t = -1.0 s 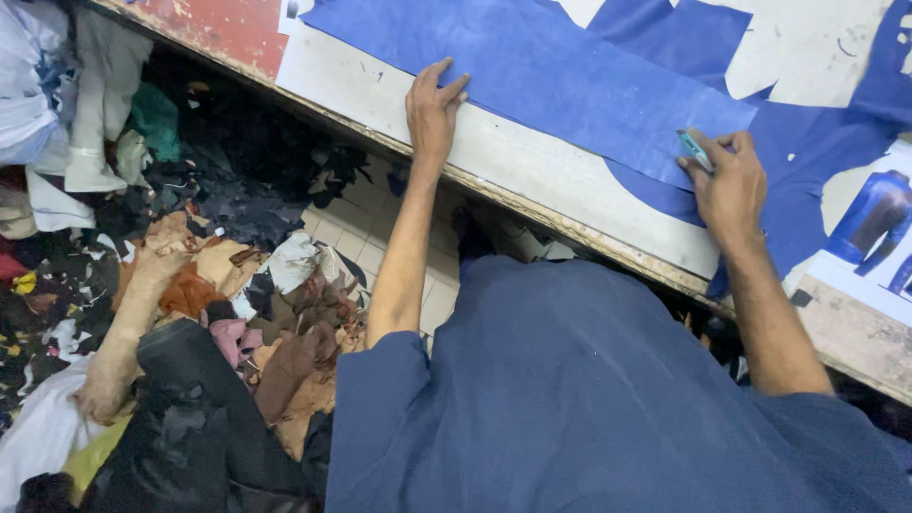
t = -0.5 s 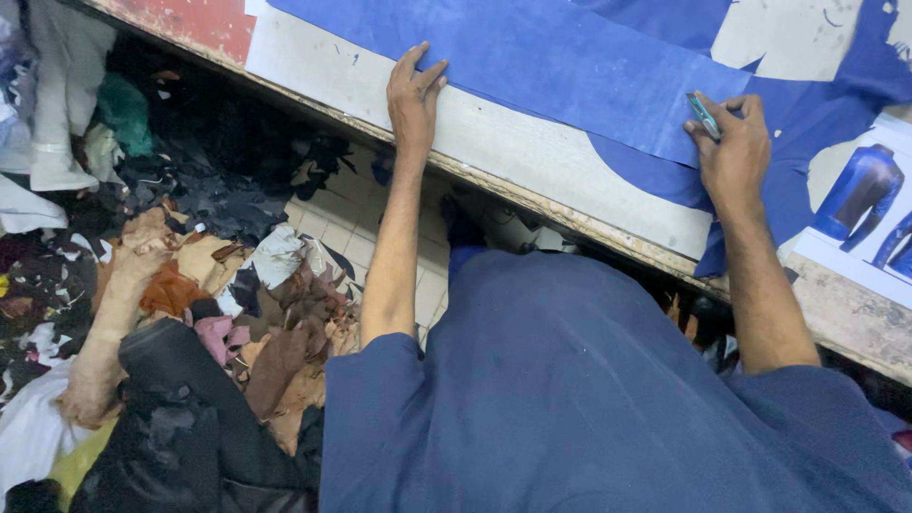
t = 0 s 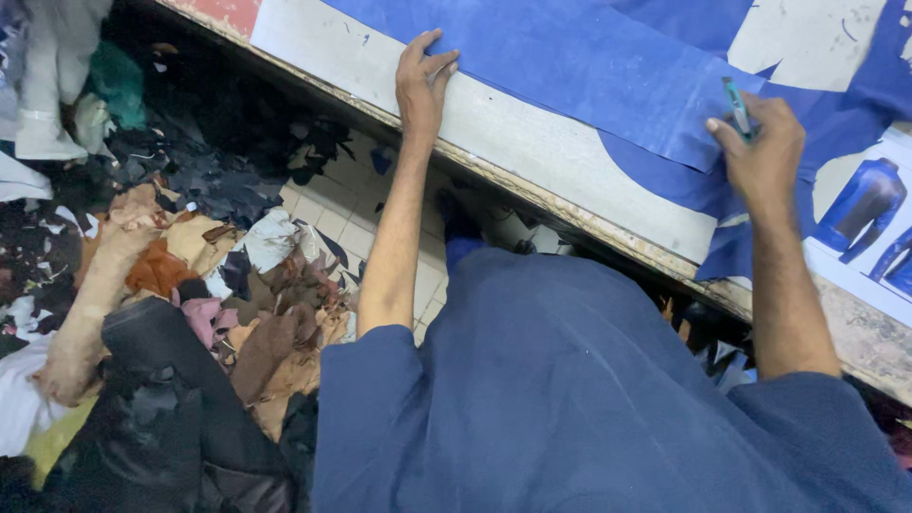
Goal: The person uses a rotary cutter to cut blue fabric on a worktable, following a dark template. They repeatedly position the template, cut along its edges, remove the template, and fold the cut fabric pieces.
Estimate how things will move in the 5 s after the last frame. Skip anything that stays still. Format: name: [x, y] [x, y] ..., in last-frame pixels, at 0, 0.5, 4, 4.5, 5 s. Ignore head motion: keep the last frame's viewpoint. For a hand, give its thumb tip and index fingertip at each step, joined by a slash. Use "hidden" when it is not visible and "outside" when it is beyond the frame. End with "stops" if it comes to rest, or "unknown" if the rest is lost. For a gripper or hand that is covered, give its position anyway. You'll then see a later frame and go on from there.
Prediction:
teal-handled cutter: [737, 107] [715, 149] [758, 175] [765, 94] outside
right hand: [718, 128]/[736, 99] [693, 163]/[708, 129] [758, 184]/[733, 168] [741, 157]/[717, 154] [836, 20]/[814, 13]

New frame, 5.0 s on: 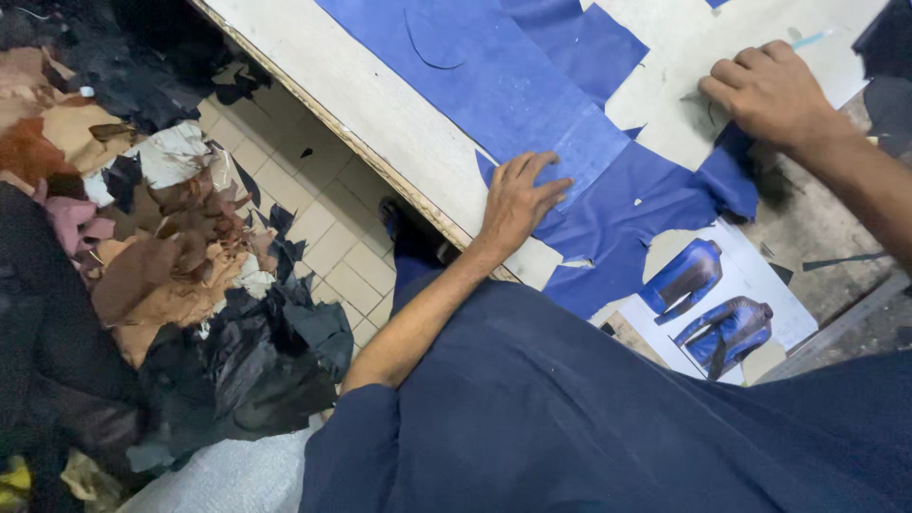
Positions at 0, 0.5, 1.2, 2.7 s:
teal-handled cutter: [801, 44] [714, 200] [626, 196] hidden
ragged dark blue fabric offcut: [650, 197] [642, 226] hidden hidden
left hand: [560, 202]/[569, 183] [546, 183]/[571, 174] [483, 152]/[507, 131] outside
right hand: [713, 102]/[698, 89] [690, 215]/[703, 197] [618, 206]/[627, 194] outside

